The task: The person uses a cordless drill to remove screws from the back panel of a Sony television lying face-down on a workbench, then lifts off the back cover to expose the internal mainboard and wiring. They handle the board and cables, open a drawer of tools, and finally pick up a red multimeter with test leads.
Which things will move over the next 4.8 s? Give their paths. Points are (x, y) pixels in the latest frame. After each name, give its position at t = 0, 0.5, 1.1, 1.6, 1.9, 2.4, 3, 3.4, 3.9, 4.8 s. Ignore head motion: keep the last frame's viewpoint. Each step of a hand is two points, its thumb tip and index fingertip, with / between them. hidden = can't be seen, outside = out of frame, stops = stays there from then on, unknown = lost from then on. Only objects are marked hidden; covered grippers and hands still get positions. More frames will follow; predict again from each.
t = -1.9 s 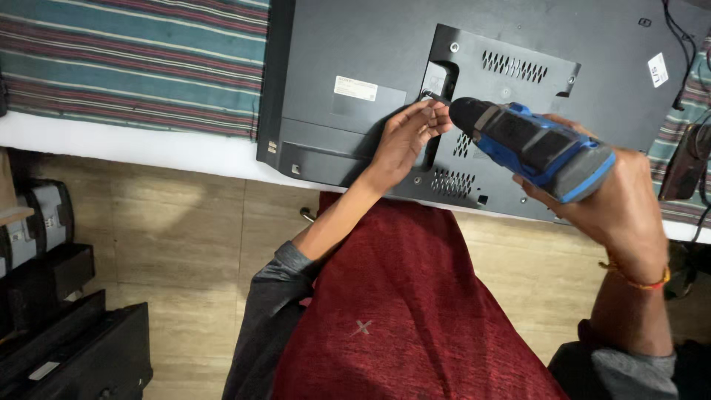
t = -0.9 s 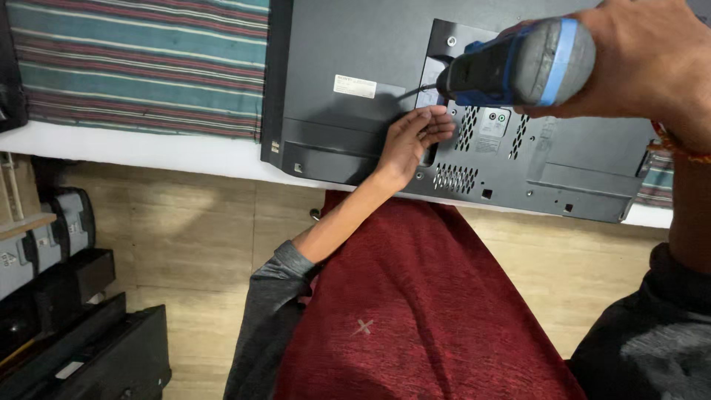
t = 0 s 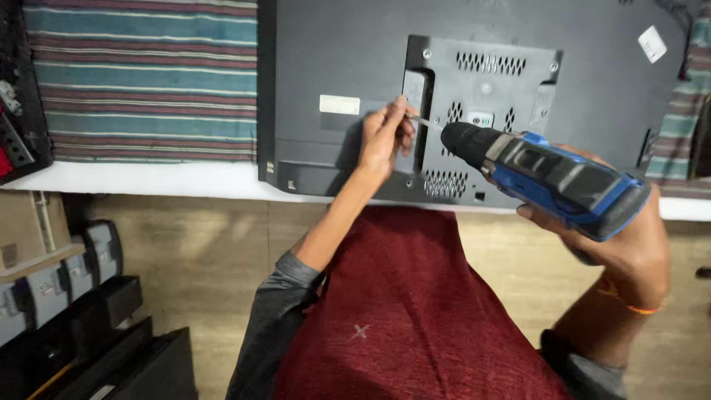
blue and black cordless drill: (550, 183) (596, 198) (636, 94) (612, 107) stops
small black screws: (407, 116) (305, 84) (197, 51) (202, 52) (202, 52) (202, 52) hidden hidden hidden hidden
left hand: (397, 101)/(410, 117) (242, 60)/(254, 71) (202, 63)/(193, 44) (390, 215)/(385, 155) (384, 211)/(371, 174) (391, 199)/(383, 177) (333, 208)/(317, 164) (336, 208)/(313, 172) (333, 204)/(318, 170) (533, 234)/(545, 186)
right hand: (525, 220)/(547, 156) (557, 217)/(589, 197) (645, 113)/(664, 71) (509, 208)/(533, 144) (495, 218)/(515, 160) (506, 215)/(511, 161) (356, 208)/(360, 158) (358, 207)/(355, 167) (356, 205)/(352, 167) (565, 220)/(604, 189)

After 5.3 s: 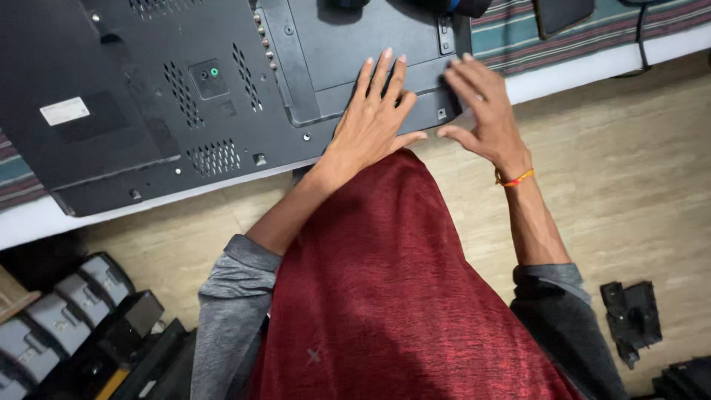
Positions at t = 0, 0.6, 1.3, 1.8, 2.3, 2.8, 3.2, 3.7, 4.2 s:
left hand: (424, 136)/(401, 94) (414, 137)/(385, 99) (388, 154)/(354, 92) (201, 183)/(145, 151) (223, 179)/(179, 143) (123, 200)/(68, 172) (145, 201)/(92, 164) (146, 201)/(107, 168) (151, 208)/(126, 174)
right hand: (429, 137)/(445, 72) (415, 136)/(422, 85) (457, 118)/(417, 82) (456, 99)/(436, 76) (474, 96)/(462, 84) (320, 137)/(316, 101) (133, 203)/(98, 161) (149, 196)/(126, 159) (156, 202)/(135, 166)

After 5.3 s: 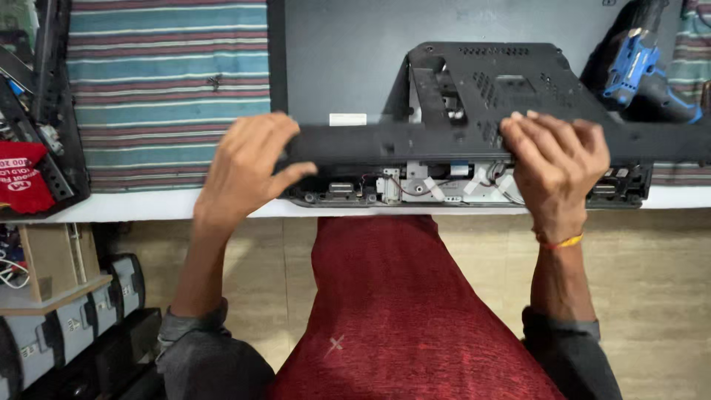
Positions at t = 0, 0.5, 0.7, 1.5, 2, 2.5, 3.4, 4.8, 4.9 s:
black vented TV back cover: (500, 109) (370, 54) (227, 70) (108, 190) (110, 151) (162, 186) stops
left hand: (314, 172)/(293, 129) (189, 198)/(193, 185) (73, 280)/(71, 267) (84, 303)/(76, 290) (74, 262)/(52, 247) (214, 180)/(197, 166) (378, 162)/(367, 147) (386, 157)/(370, 143) (386, 156)/(371, 144)
right hand: (513, 131)/(506, 130) (370, 82)/(368, 79) (245, 132)/(216, 136) (363, 203)/(359, 197) (431, 191)/(432, 181) (536, 175)/(537, 172) (536, 172)/(543, 165) (512, 235)/(520, 217) (501, 229)/(509, 212)

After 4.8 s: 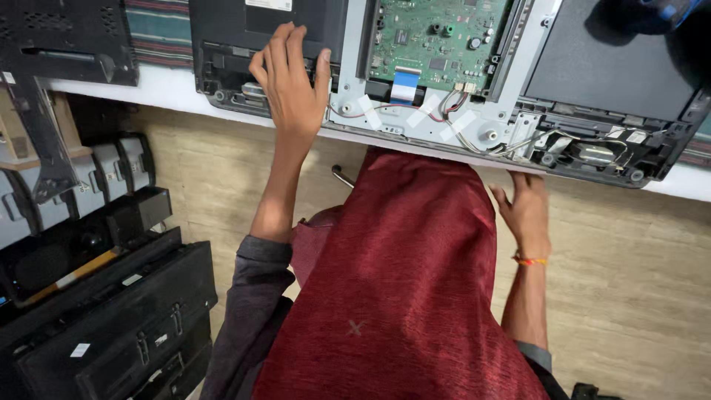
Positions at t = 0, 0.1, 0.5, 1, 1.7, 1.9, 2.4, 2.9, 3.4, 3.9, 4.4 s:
wooden tool drawer with grey front: (467, 162) (468, 162) (479, 157) (502, 162) (488, 186) (487, 185) (475, 205) (469, 212) (466, 220) (468, 216) (471, 226)
red multimeter with test leads: hidden hidden hidden hidden hidden hidden hidden hidden hidden (435, 134) (544, 232)
left hand: (324, 53)/(303, 29) (325, 52)/(305, 30) (323, 49)/(308, 37) (325, 47)/(313, 42) (355, 108)/(350, 96) (423, 205)/(427, 179) (425, 261)/(416, 236) (420, 275)/(409, 261) (423, 291)/(411, 275) (415, 302)/(414, 276) (417, 294)/(422, 267)
right hand: (492, 187)/(508, 167) (483, 177)/(499, 160) (464, 168)/(483, 165) (453, 169)/(474, 162) (450, 211)/(463, 198) (451, 215)/(466, 205) (439, 255)/(449, 248) (408, 201)/(412, 193) (390, 128)/(407, 103) (412, 143)/(451, 129) (565, 254)/(563, 213)

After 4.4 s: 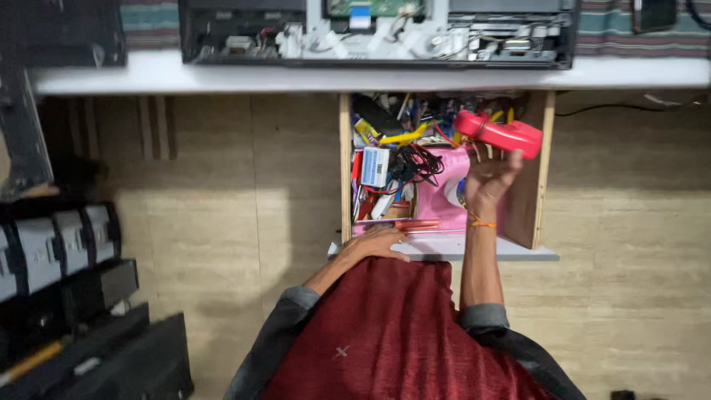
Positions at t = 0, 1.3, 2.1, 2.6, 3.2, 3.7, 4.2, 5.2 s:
wooden tool drawer with grey front: (444, 178) (419, 95) stops
red multimeter with test leads: (500, 133) outside outside outside hidden hidden hidden hidden
left hand: (413, 262)/(411, 240) (603, 153)/(608, 135) (572, 139)/(561, 131) (576, 136)/(569, 127) (523, 150)/(513, 142) (402, 153)/(398, 145) (376, 162)/(371, 155) outside
right hand: (524, 152)/(511, 127) outside outside outside outside (522, 42)/(521, 34) (469, 28)/(466, 20) (480, 28)/(479, 32)

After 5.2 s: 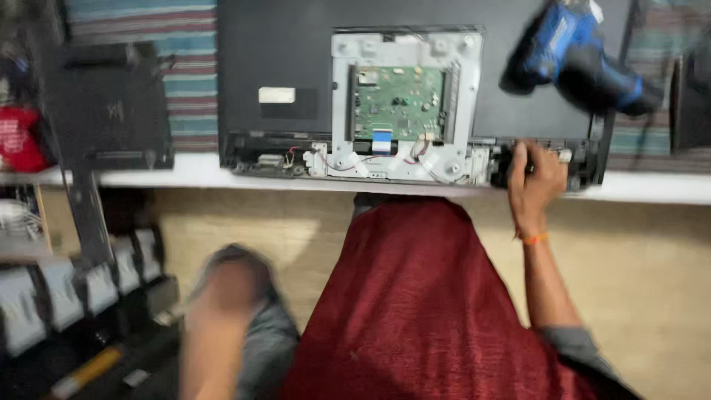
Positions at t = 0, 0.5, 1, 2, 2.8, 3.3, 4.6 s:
wooden tool drawer with grey front: (467, 191) (467, 191) (467, 191) (467, 191) (467, 191) (460, 185) (468, 224)
right hand: (522, 149)/(520, 150) (533, 152)/(530, 151) (542, 153)/(538, 153) (548, 151)/(547, 153) (517, 183)/(537, 172) (437, 202)/(453, 186) (431, 251)/(431, 243)

